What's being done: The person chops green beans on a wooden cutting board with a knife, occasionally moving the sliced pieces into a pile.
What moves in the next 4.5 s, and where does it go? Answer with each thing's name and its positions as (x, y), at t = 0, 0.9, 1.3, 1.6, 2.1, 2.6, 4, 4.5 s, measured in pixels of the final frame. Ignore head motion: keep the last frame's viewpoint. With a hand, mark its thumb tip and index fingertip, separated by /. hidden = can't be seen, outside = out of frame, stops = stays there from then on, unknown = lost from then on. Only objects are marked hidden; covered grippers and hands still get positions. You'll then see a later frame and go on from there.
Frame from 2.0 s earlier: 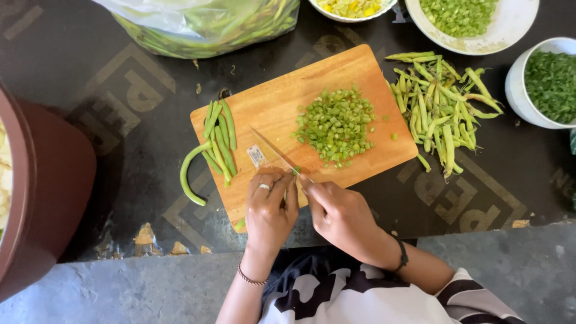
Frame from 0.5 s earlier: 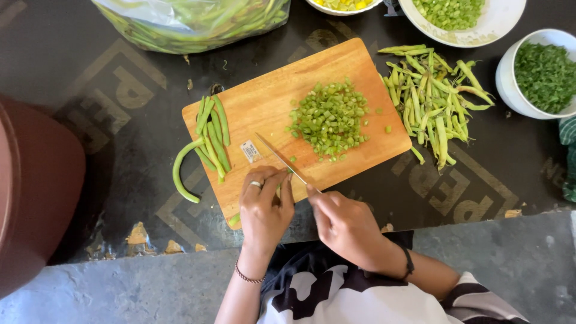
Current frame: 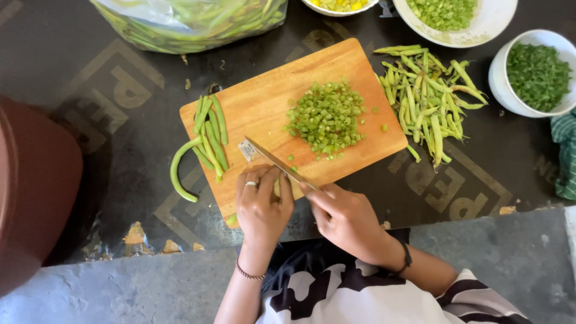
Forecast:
kitchen knife: (297, 176) (286, 171) (286, 169) (301, 179) (319, 179) (310, 184) (335, 177) (322, 186)
green bean: (276, 188) (277, 190) (276, 190) (278, 189) (279, 189) (280, 187) (284, 175) (289, 179)
right hand: (315, 201)/(303, 184) (301, 194)/(291, 174) (302, 190)/(291, 172) (318, 202)/(307, 186) (334, 203)/(332, 194) (326, 211)/(323, 199) (346, 204)/(347, 183) (341, 207)/(343, 188)

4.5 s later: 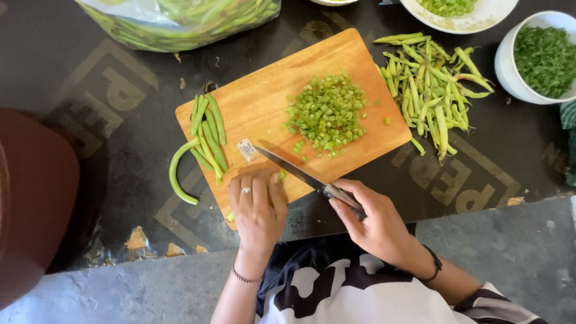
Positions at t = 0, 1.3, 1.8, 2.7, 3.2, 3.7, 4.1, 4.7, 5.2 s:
kitchen knife: (314, 184) (300, 191) (298, 194) (309, 197) (283, 180) (316, 207) (317, 198) (301, 196) (293, 194)
green bean: (280, 178) (274, 179) (274, 183) (274, 200) (274, 200) (278, 180) (272, 181) stops
left hand: (275, 177)/(269, 171) (275, 185)/(274, 179) (271, 182)/(270, 178) (273, 185)/(271, 182) (274, 188)/(272, 183) (269, 182)/(268, 179) (269, 187)/(267, 180) (268, 183)/(266, 202) (265, 186)/(265, 190)
right hand: (334, 203)/(335, 184) (318, 219)/(310, 201) (319, 222)/(312, 207) (328, 224)/(327, 215) (299, 207)/(295, 192) (339, 235)/(329, 216) (336, 226)/(332, 213) (319, 221)/(321, 220) (311, 220)/(303, 203)

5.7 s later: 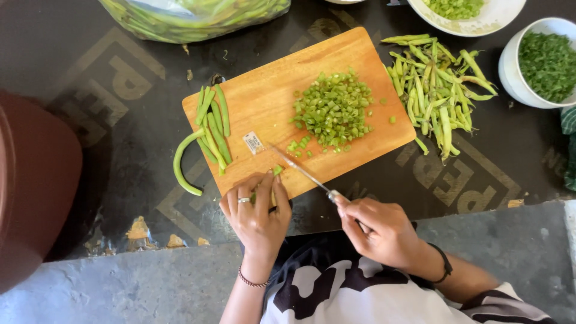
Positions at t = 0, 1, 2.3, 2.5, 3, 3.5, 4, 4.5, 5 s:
kitchen knife: (324, 187) (292, 188) (350, 161) (346, 158) (330, 178) (327, 183) (327, 186) (302, 166) (323, 180)
green bean: (255, 196) (270, 177) (291, 171) (290, 175) (293, 185) (300, 175) (293, 185) (299, 173) (288, 185)
left hand: (274, 178)/(270, 172) (268, 179)/(265, 173) (300, 190)/(293, 184) (292, 186)/(287, 181) (293, 179)/(290, 167) (302, 180)/(297, 170) (300, 176)/(298, 172) (296, 179)/(296, 172) (292, 175)/(288, 170)
right hand: (341, 213)/(340, 206) (309, 214)/(302, 198) (368, 176)/(362, 169) (368, 172)/(360, 175) (348, 194)/(347, 180) (343, 206)/(340, 192) (342, 210)/(337, 193) (315, 189)/(310, 174) (339, 201)/(334, 189)

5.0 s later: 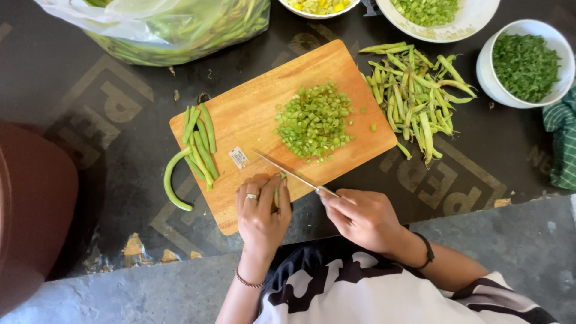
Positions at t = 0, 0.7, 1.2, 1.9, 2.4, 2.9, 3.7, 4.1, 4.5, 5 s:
kitchen knife: (311, 184) (284, 176) (301, 180) (281, 178) (296, 181) (292, 187) (296, 181) (289, 186) (283, 175) (294, 184)
left hand: (281, 182)/(276, 177) (281, 185)/(278, 179) (279, 184)/(274, 180) (275, 186)/(274, 180) (275, 185)/(272, 179) (273, 187)/(274, 183) (272, 186)/(270, 187) (274, 186)/(271, 198) (274, 187)/(272, 191) (276, 184)/(271, 177)
right hand: (327, 204)/(321, 193) (302, 199)/(292, 182) (317, 200)/(313, 192) (299, 201)/(290, 186) (311, 198)/(305, 187) (308, 207)/(303, 195) (309, 201)/(305, 189) (305, 205)/(298, 193) (299, 191)/(297, 188) (306, 202)/(305, 195)

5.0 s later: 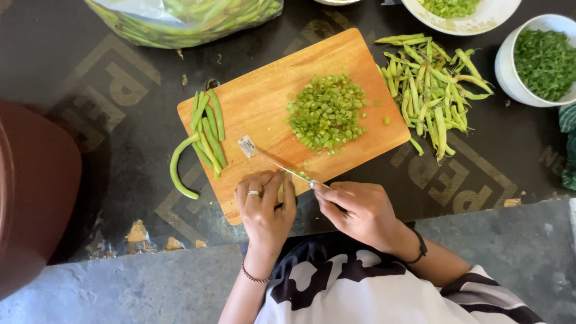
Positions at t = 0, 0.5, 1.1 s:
kitchen knife: (306, 179) (294, 175) (297, 161)
right hand: (318, 198)/(317, 191) (308, 193)/(304, 182) (313, 177)/(313, 166)

